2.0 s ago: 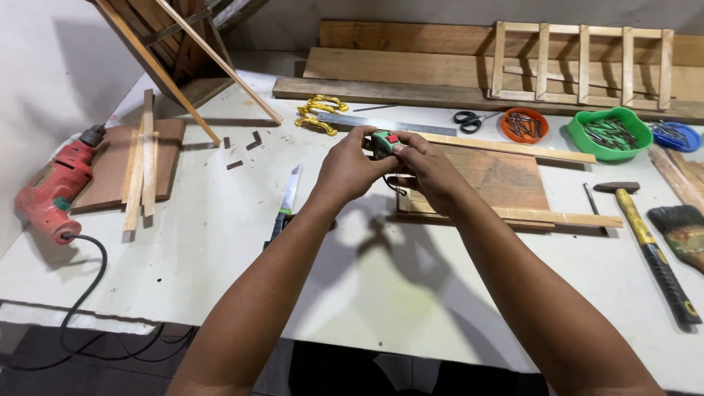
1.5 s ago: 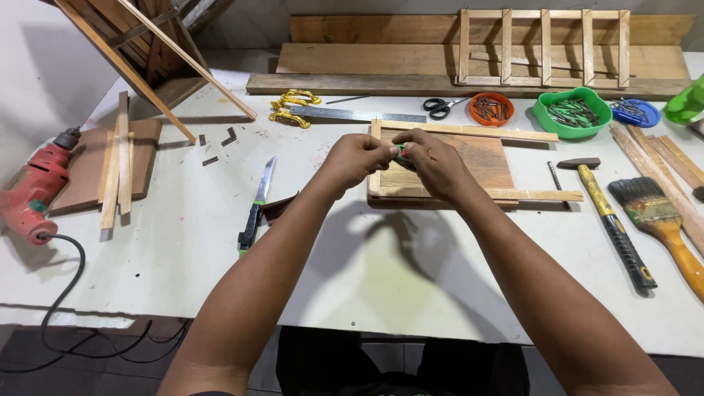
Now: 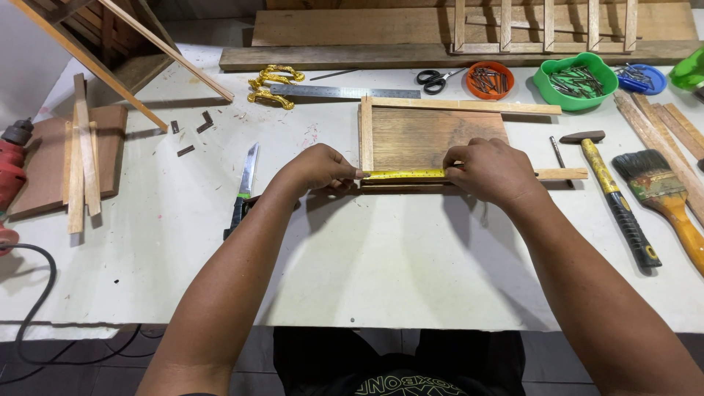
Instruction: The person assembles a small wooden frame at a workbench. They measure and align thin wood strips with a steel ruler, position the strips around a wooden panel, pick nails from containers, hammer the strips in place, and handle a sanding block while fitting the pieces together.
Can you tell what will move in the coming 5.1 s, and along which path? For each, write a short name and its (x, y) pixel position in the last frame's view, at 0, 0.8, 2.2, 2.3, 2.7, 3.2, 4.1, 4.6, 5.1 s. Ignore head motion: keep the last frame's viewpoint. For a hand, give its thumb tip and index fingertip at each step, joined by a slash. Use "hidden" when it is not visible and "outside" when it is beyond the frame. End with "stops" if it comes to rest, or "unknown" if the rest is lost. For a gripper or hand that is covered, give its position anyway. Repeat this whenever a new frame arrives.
green and black tape measure: (449, 172) (324, 136) (290, 145) stops
U-shaped frame of thin wood strips: (468, 141) (468, 141) (462, 136) (465, 136) (466, 135) (467, 133) (471, 135) (379, 137) (379, 137)
left hand: (363, 174)/(350, 181) (319, 130)/(318, 134) (354, 180)/(354, 166) (358, 179)/(357, 165) (365, 178)/(360, 164) (365, 176)/(363, 168) (356, 171)/(359, 153) (391, 163)/(387, 148) (508, 149)/(509, 140)
right hand: (450, 173)/(450, 170) (324, 122)/(325, 123) (383, 173)/(386, 167) (384, 173)/(388, 167) (385, 174)/(389, 167) (388, 176)/(392, 170) (390, 175)/(392, 169) (402, 179)/(402, 160) (514, 164)/(518, 150)

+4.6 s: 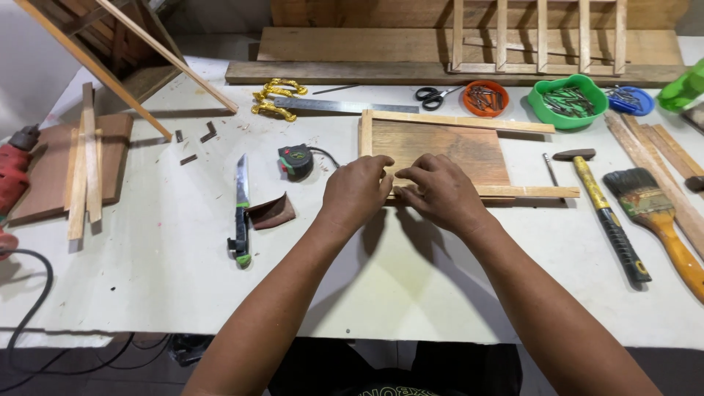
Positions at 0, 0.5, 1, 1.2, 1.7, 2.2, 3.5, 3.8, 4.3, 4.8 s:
left hand: (391, 177)/(387, 163) (503, 167)/(503, 159) (590, 155)/(586, 151) (618, 132)/(615, 128) (645, 70)/(642, 70) (620, 66)/(619, 72) (625, 69)/(626, 70) (620, 68)/(619, 73) (634, 64)/(632, 68) (638, 74)/(634, 69)
right hand: (401, 192)/(402, 175) (508, 182)/(512, 169) (590, 168)/(599, 156) (619, 145)/(628, 134) (656, 83)/(661, 74) (661, 78)/(647, 70) (658, 83)/(645, 75) (651, 82)/(647, 80) (651, 73)/(655, 74) (650, 75)/(652, 74)

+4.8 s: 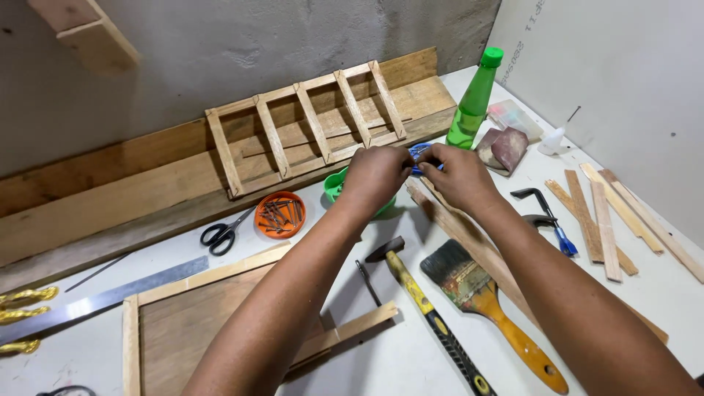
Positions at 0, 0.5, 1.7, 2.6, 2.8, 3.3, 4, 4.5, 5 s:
small hammer with yellow and black handle: (431, 315) (431, 315) (431, 315) (431, 315) (431, 315) (431, 315) (431, 315) (431, 306) (419, 293)
small nail: (417, 164) (385, 217) outside outside outside outside stops
left hand: (411, 171)/(407, 166) (378, 227)/(377, 209) outside outside outside outside/(155, 395) (366, 321)/(370, 309) (420, 294)/(416, 286) (407, 297)/(405, 275)
right hand: (422, 168)/(425, 163) (391, 211)/(393, 214) outside outside outside outside (373, 330)/(378, 315) (436, 315)/(433, 295) (415, 312)/(416, 283)

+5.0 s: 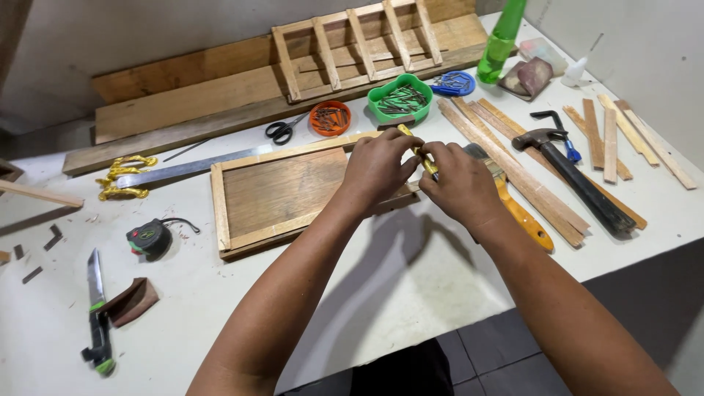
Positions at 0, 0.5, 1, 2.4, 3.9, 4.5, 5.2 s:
small hammer with yellow and black handle: (430, 167) (298, 199) (265, 223) (272, 236) (268, 238) (266, 234) (267, 242)
left hand: (420, 160)/(420, 146) (272, 195)/(272, 182) (218, 247)/(222, 229) (230, 246)/(227, 232) stops
right hand: (425, 176)/(429, 153) (298, 205)/(299, 183) (268, 228)/(262, 211) (274, 241)/(263, 220) stops

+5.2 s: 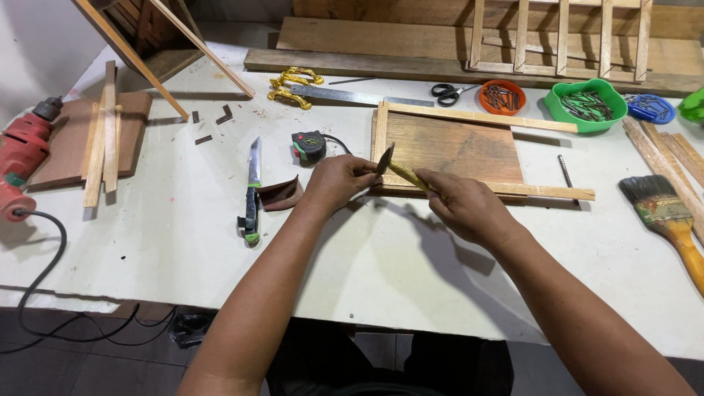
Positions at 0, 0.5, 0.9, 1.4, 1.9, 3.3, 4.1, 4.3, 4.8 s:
small hammer with yellow and black handle: (427, 188) (431, 188) (426, 185) (444, 185) (542, 178) (626, 218) stops
U-shaped frame of thin wood strips: (479, 153) (479, 153) (479, 153) (479, 153) (479, 153) (465, 156) (454, 156) (449, 157) (427, 157)
left hand: (380, 180)/(377, 171) (382, 182)/(379, 173) (381, 182)/(376, 173) (391, 180)/(379, 156) (507, 134)/(502, 117) (536, 139)/(540, 130) (487, 126)/(494, 120) (483, 128)/(493, 116) (465, 128)/(471, 119)
right hand: (429, 192)/(419, 169) (432, 194)/(424, 171) (431, 185)/(424, 161) (439, 195)/(435, 177) (527, 181)/(527, 161) (567, 192)/(567, 167) (544, 193)/(538, 181) (529, 196)/(527, 182) (506, 194)/(505, 183)

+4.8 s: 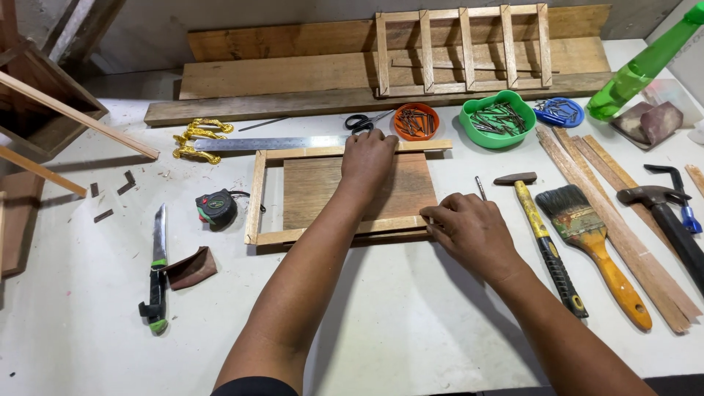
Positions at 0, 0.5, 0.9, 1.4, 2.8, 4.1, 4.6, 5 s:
U-shaped frame of thin wood strips: (351, 190) (341, 194) (338, 195) (328, 197) (324, 198) (328, 198) (331, 204) (331, 204)
left hand: (386, 153)/(392, 143) (385, 146)/(385, 142) (379, 148)/(380, 143) (371, 147)/(372, 144) (389, 149)/(394, 137) (396, 146)/(396, 139) (432, 172)/(430, 150) (390, 198)/(389, 177)
right hand: (428, 226)/(427, 212) (417, 234)/(417, 219) (417, 236)/(415, 220) (404, 236)/(403, 224) (433, 228)/(435, 215) (436, 230)/(437, 215) (438, 226)/(438, 207) (398, 227)/(397, 211)

